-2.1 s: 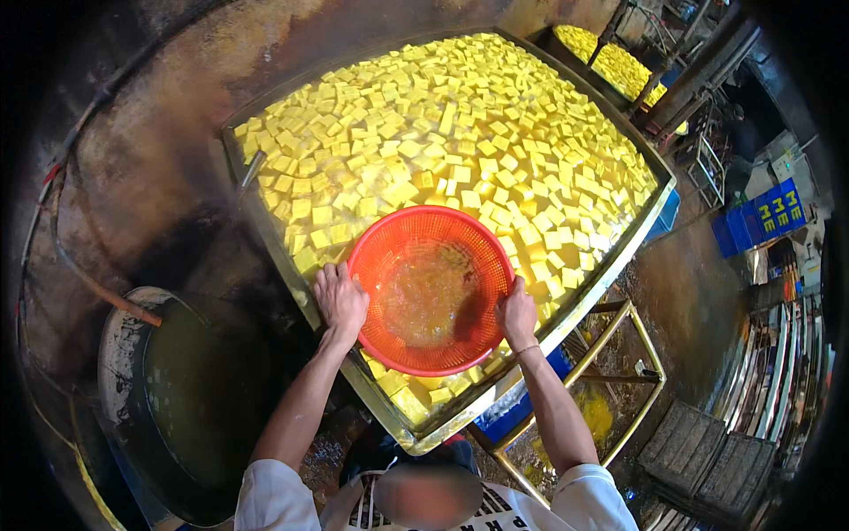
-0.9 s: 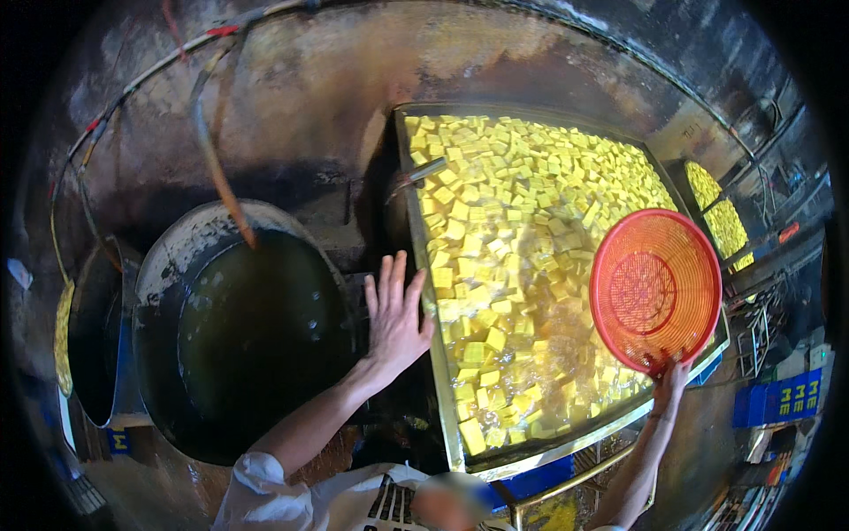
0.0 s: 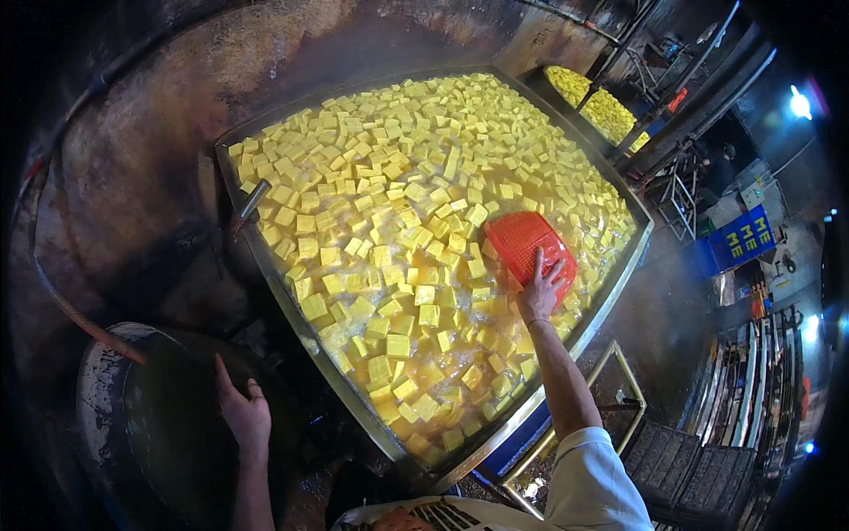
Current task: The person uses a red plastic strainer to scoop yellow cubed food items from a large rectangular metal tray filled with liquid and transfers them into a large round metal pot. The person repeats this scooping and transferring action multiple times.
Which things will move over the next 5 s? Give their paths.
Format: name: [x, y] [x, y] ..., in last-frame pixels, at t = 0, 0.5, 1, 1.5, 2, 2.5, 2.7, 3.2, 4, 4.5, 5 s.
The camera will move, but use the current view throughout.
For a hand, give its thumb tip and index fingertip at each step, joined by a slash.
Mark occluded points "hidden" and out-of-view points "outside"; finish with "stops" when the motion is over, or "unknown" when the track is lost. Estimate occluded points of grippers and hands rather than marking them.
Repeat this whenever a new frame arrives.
red plastic strainer: [531, 255] [511, 285] [486, 295] [495, 292] [480, 281] [470, 281] [477, 283] [495, 288] [344, 413] [183, 465] [215, 447]
left hand: [248, 384]/[217, 354] [261, 381]/[234, 352] [250, 384]/[234, 362] [239, 388]/[226, 368] [237, 386]/[225, 366] [251, 387]/[227, 364] [354, 361]/[339, 337] [453, 317]/[450, 317] [327, 516]/[302, 488] [194, 514]/[192, 510] [250, 480]/[244, 469]
right hand: [526, 288]/[542, 249] [505, 301]/[527, 266] [494, 283]/[497, 280] [512, 271]/[518, 252] [504, 266]/[507, 250] [508, 278]/[513, 260] [517, 283]/[523, 266] [540, 298]/[539, 283] [505, 372]/[484, 302] [225, 429]/[205, 394] [209, 421]/[207, 396]

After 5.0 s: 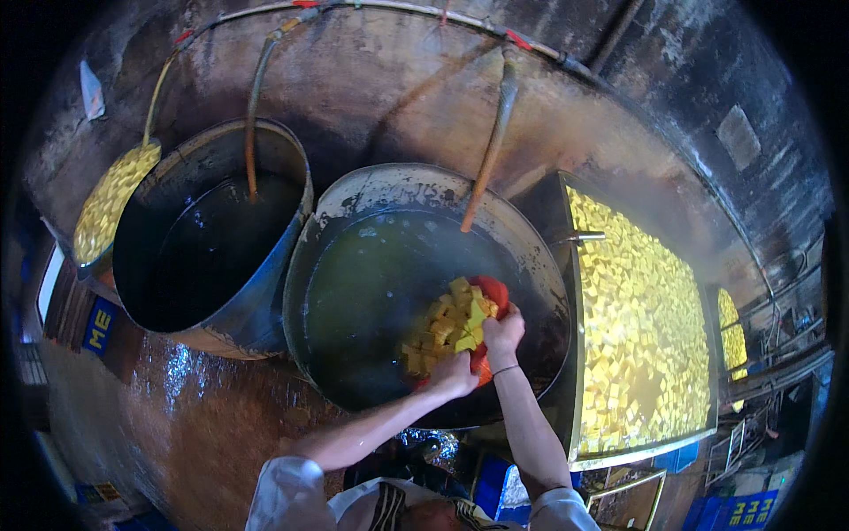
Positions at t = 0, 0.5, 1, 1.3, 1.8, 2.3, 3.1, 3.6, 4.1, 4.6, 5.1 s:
red plastic strainer: [464, 332] [413, 321] [456, 291] [615, 253] [676, 328] [701, 350] [659, 383] [638, 398] [630, 391] [631, 382] [627, 377]
left hand: [475, 374]/[463, 364] [370, 289]/[370, 301] [399, 242]/[412, 251] [596, 236]/[595, 222] [607, 338]/[620, 312] [527, 340]/[538, 298] [517, 341]/[504, 311] [540, 354]/[530, 322] [526, 344]/[516, 318] [516, 338]/[514, 309] [519, 337]/[515, 303]
right hand: [490, 316]/[503, 302] [486, 314]/[493, 324] [525, 286]/[514, 292] [667, 308]/[664, 299] [673, 380]/[676, 371] [693, 361]/[706, 347] [648, 390]/[663, 379] [635, 396]/[652, 395] [643, 386]/[648, 390] [649, 381]/[654, 373] [643, 386]/[650, 380]

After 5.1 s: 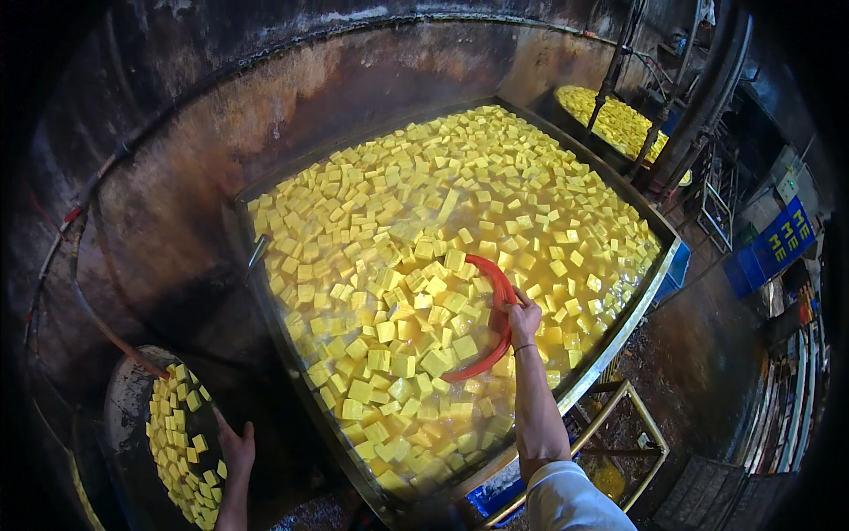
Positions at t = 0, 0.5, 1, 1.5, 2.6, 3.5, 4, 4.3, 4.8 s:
red plastic strainer: [472, 319] [479, 322] [489, 320] [448, 354] [200, 443] [214, 450] [148, 413] [194, 305] [507, 148]
left hand: [246, 427]/[214, 406] [397, 380]/[377, 361] [443, 345]/[440, 344] [392, 417]/[384, 386] [215, 486]/[220, 482] [166, 442]/[191, 447] [109, 436]/[120, 416] [267, 444]/[259, 424] [238, 407]/[218, 369]
right hand: [506, 307]/[514, 289] [529, 322]/[538, 305] [542, 332]/[544, 312] [541, 364]/[543, 320] [194, 410]/[191, 373] [265, 444]/[256, 409] [227, 447]/[226, 418] [244, 395]/[281, 346] [527, 178]/[522, 140]

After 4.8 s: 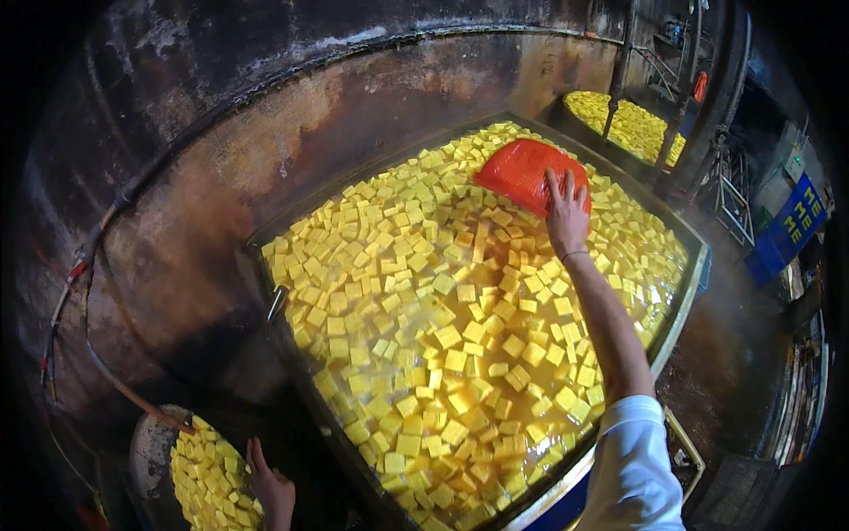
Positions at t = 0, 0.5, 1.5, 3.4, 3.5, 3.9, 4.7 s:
red plastic strainer: [533, 179] [526, 243] [543, 357] [515, 358] [512, 360] [520, 362] [463, 431]
left hand: [275, 472]/[250, 437] [267, 483]/[264, 456] [298, 476]/[287, 462] [330, 453]/[316, 437] [425, 436]/[412, 421] [479, 397]/[476, 396] [413, 498]/[401, 476]
right hand: [556, 210]/[549, 169] [536, 276]/[518, 244] [516, 363]/[552, 330] [553, 348]/[561, 328] [561, 352]/[569, 334] [573, 358]/[574, 341] [568, 420]/[564, 374]

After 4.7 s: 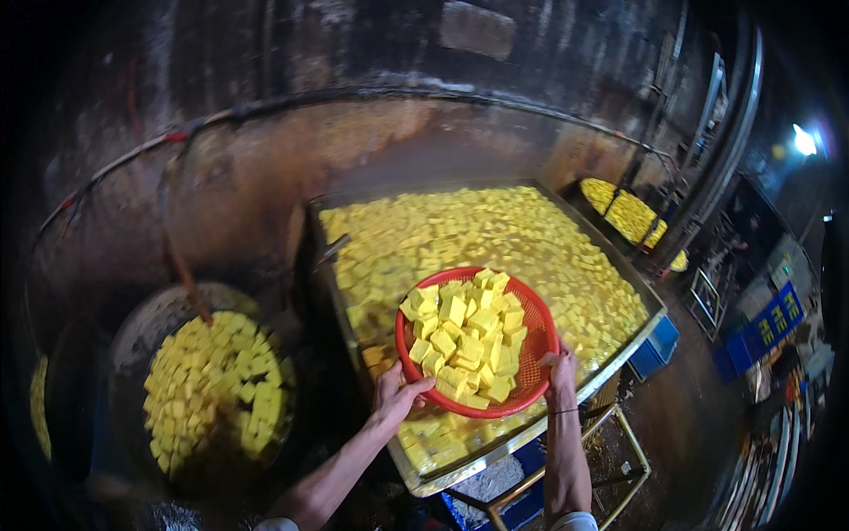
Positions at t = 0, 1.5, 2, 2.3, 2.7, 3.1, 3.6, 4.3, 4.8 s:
red plastic strainer: [476, 342] [221, 358] [270, 346] [198, 377] [212, 391] [232, 401] [232, 387] [366, 213] [567, 261]
left hand: [433, 380]/[424, 367] [272, 422]/[269, 421] [222, 395]/[233, 390] [154, 404]/[146, 392] [172, 413]/[154, 387] [203, 425]/[190, 405] [199, 407]/[191, 393] [179, 301]/[179, 287] [294, 380]/[271, 346]
right hand: [545, 360]/[545, 329] [163, 346]/[171, 334] [358, 351]/[364, 298] [263, 359]/[266, 330] [268, 382]/[267, 351] [282, 396]/[287, 375] [286, 372]/[280, 347] [437, 276]/[440, 265] [603, 277]/[611, 253]

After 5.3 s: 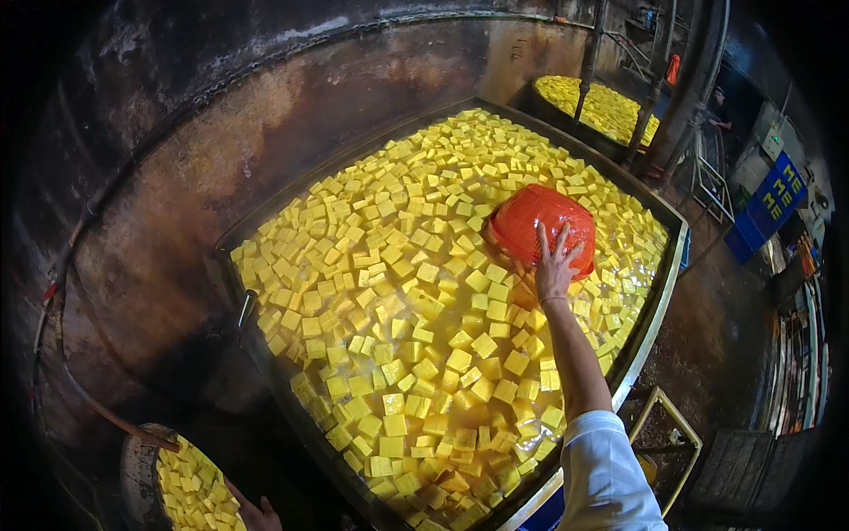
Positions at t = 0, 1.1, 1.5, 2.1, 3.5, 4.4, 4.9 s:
red plastic strainer: [541, 231] [522, 357] [496, 354] [490, 340] [501, 349] outside outside
left hand: [262, 499]/[220, 479] [292, 504]/[238, 477] [284, 499]/[230, 478] [273, 500]/[229, 481] [453, 377]/[448, 380] outside outside
right hand: [552, 261]/[542, 225] [502, 363]/[548, 330] [503, 347]/[510, 342] [516, 315]/[517, 292] [555, 346]/[555, 327] [364, 514]/[329, 435] [206, 519]/[173, 471]

